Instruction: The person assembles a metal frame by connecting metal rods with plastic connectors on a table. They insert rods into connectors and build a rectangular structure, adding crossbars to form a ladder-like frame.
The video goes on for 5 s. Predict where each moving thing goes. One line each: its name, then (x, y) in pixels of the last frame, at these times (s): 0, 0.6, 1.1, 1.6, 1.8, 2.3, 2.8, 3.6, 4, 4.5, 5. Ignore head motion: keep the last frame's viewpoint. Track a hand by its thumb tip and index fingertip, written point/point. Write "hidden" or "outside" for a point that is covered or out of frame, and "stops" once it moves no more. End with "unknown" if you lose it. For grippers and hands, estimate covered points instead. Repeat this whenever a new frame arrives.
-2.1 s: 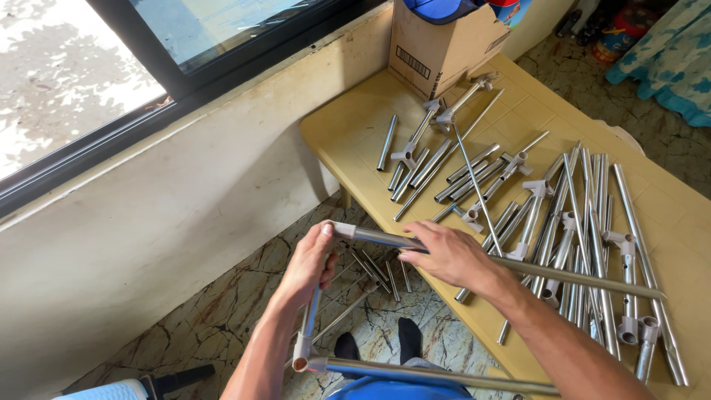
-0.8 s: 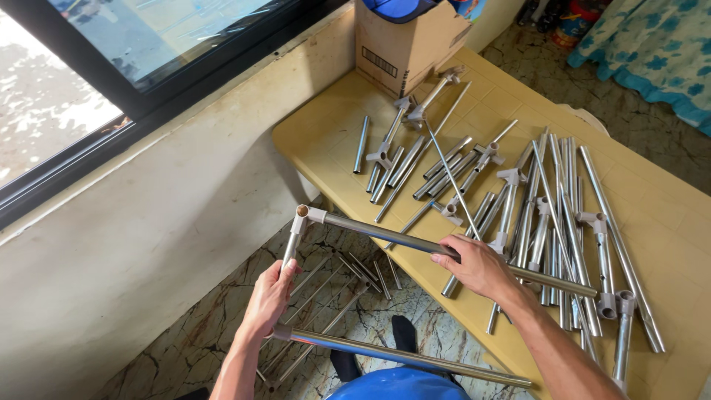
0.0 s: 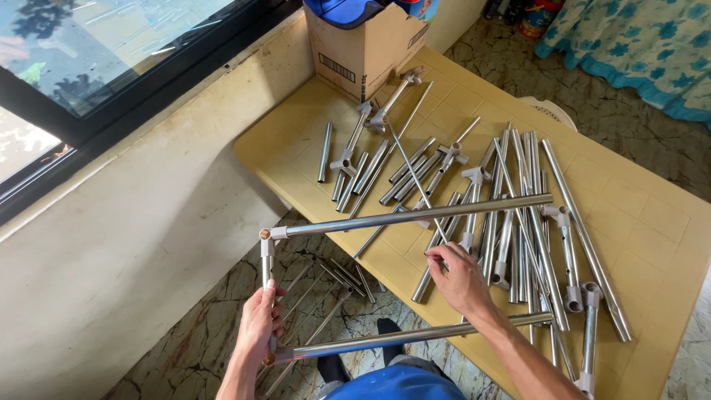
U-shaped metal tube frame with plastic connectors: (411, 216) (421, 205) (431, 201) (447, 206) (451, 210) (451, 214) (431, 205) (437, 201) (453, 202) (471, 205) (471, 207)
thin long metal rod: (419, 187) (419, 187) (427, 188) (444, 194) (452, 211) (459, 236) (467, 251) (456, 278) (463, 270) (474, 259) (478, 256)
left hand: (271, 283)/(284, 299) (294, 291)/(309, 305) (303, 286)/(317, 299) (314, 281)/(326, 295) (317, 281)/(328, 295) (315, 285)/(327, 299) (296, 278)/(309, 293) (295, 275)/(309, 284) (296, 279)/(308, 279) (299, 277)/(314, 279) (299, 278)/(315, 280)
right hand: (427, 262)/(427, 256) (439, 232)/(446, 218) (442, 223)/(444, 223) (462, 236)/(461, 232) (467, 251)/(462, 245) (462, 257)/(460, 248) (488, 280)/(484, 274) (468, 289)/(459, 277) (464, 278)/(455, 269) (463, 264)/(455, 255) (467, 262)/(457, 255)

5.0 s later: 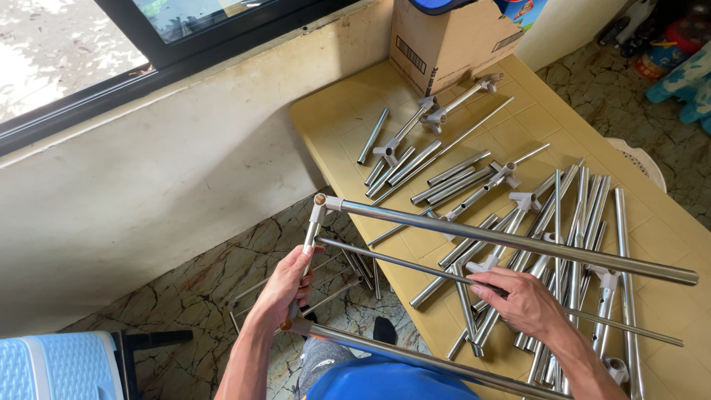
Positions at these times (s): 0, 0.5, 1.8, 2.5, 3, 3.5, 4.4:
U-shaped metal tube frame with plastic connectors: (501, 238) (507, 246) (514, 253) stops
right hand: (478, 292)/(471, 281) (475, 288)/(469, 275) (461, 287)/(460, 302) (450, 284)/(451, 277) (442, 283)/(442, 279) (437, 280)/(438, 285) (432, 274)/(431, 275)

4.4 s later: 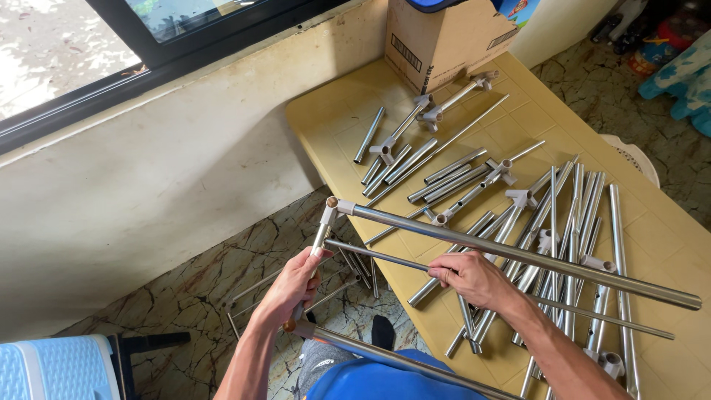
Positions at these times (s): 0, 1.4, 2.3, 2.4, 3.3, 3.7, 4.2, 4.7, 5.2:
thin long metal rod: (492, 287) (504, 289) (507, 284) (502, 278) (504, 277) (498, 281) (493, 272) (496, 280) (495, 281)
right hand: (432, 272)/(431, 272) (406, 270)/(413, 272) (400, 266)/(407, 269) (400, 266)/(412, 267) (405, 263)/(407, 259) (402, 268)/(407, 264) (403, 269)/(409, 258) (403, 264)/(403, 263) (405, 263)/(405, 267)

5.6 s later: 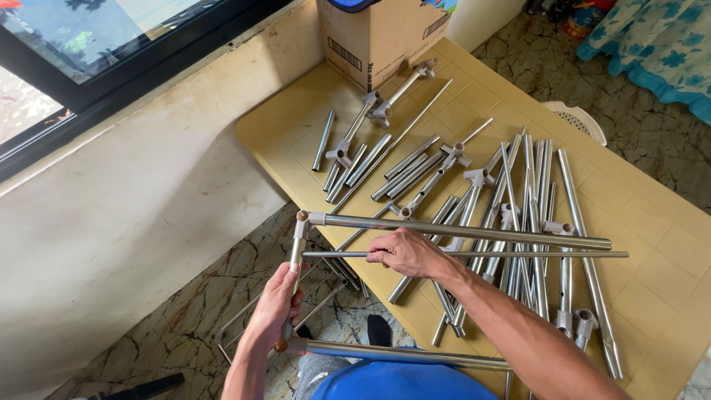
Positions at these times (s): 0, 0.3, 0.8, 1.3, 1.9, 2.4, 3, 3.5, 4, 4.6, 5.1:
U-shaped metal tube frame with plastic connectors: (459, 231) (453, 230) (449, 231) (448, 235) (445, 232) (457, 227) (505, 215) (505, 227) (501, 226) (493, 227) (462, 227)
thin long metal rod: (463, 254) (455, 252) (452, 256) (449, 258) (457, 255) (455, 253) (485, 248) (498, 255) (484, 254) (473, 253) (444, 259)
left hand: (295, 266)/(309, 270) (294, 265)/(308, 269) (294, 266)/(307, 271) (297, 272)/(302, 281) (299, 253)/(306, 248) (302, 242)/(306, 236) (296, 247)/(311, 237) (297, 252)/(312, 242) (301, 251)/(316, 242) (307, 252)/(321, 246) (303, 259)/(314, 254)
right hand: (371, 259)/(372, 261) (365, 261)/(374, 253) (366, 262)/(369, 257) (367, 264)/(371, 257) (370, 256)/(372, 255) (369, 246)/(367, 243) (371, 245)/(372, 246) (368, 254)/(371, 252) (370, 256)/(378, 248) (370, 255)/(376, 256) (384, 262)/(387, 241)

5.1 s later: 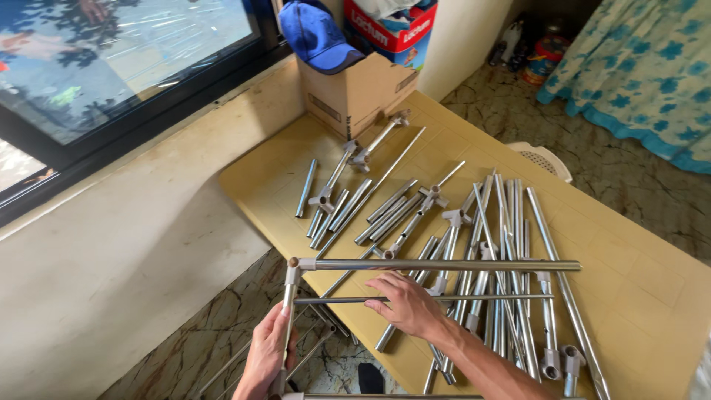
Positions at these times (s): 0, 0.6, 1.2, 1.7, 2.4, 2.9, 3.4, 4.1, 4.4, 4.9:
U-shaped metal tube frame with plastic connectors: (439, 266) (418, 258) (394, 253) (399, 257) (398, 259) (401, 255) (404, 247) stops
thin long metal rod: (424, 299) (412, 297) (399, 291) (410, 282) (399, 291) (402, 287) (402, 280) stops
thin long metal rod: (498, 268) (498, 268) (536, 273) (559, 250) (548, 217) (448, 263) (419, 316) (423, 320) stops
left hand: (286, 308)/(297, 302) (281, 303)/(289, 297) (260, 310)/(268, 300) (263, 307)/(270, 299) (266, 315)/(276, 314) (267, 315)/(274, 304) (266, 317)/(278, 309) (265, 314)/(274, 300) stops
right hand: (366, 306)/(368, 284) (502, 308)/(506, 306) (525, 303)/(528, 299) (547, 263)/(556, 253) (539, 230)/(546, 217) (440, 266)/(436, 253) (404, 321)/(396, 309) (399, 327)/(399, 320) (399, 334)/(399, 325) (393, 330)/(396, 326)

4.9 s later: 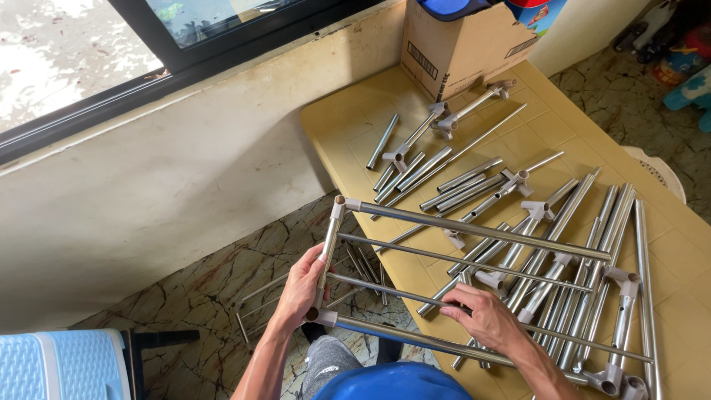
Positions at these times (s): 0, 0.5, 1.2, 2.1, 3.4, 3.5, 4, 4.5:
thin long metal rod: (481, 316) (481, 316) (483, 313) (484, 314) (489, 308) (489, 308) (494, 313) (486, 301)
right hand: (442, 310)/(445, 307) (437, 308)/(438, 306) (433, 303)/(434, 306) (425, 304)/(429, 300) (417, 303)/(422, 297) (418, 298)/(421, 295) (413, 296)/(414, 302) (404, 296)/(408, 284)

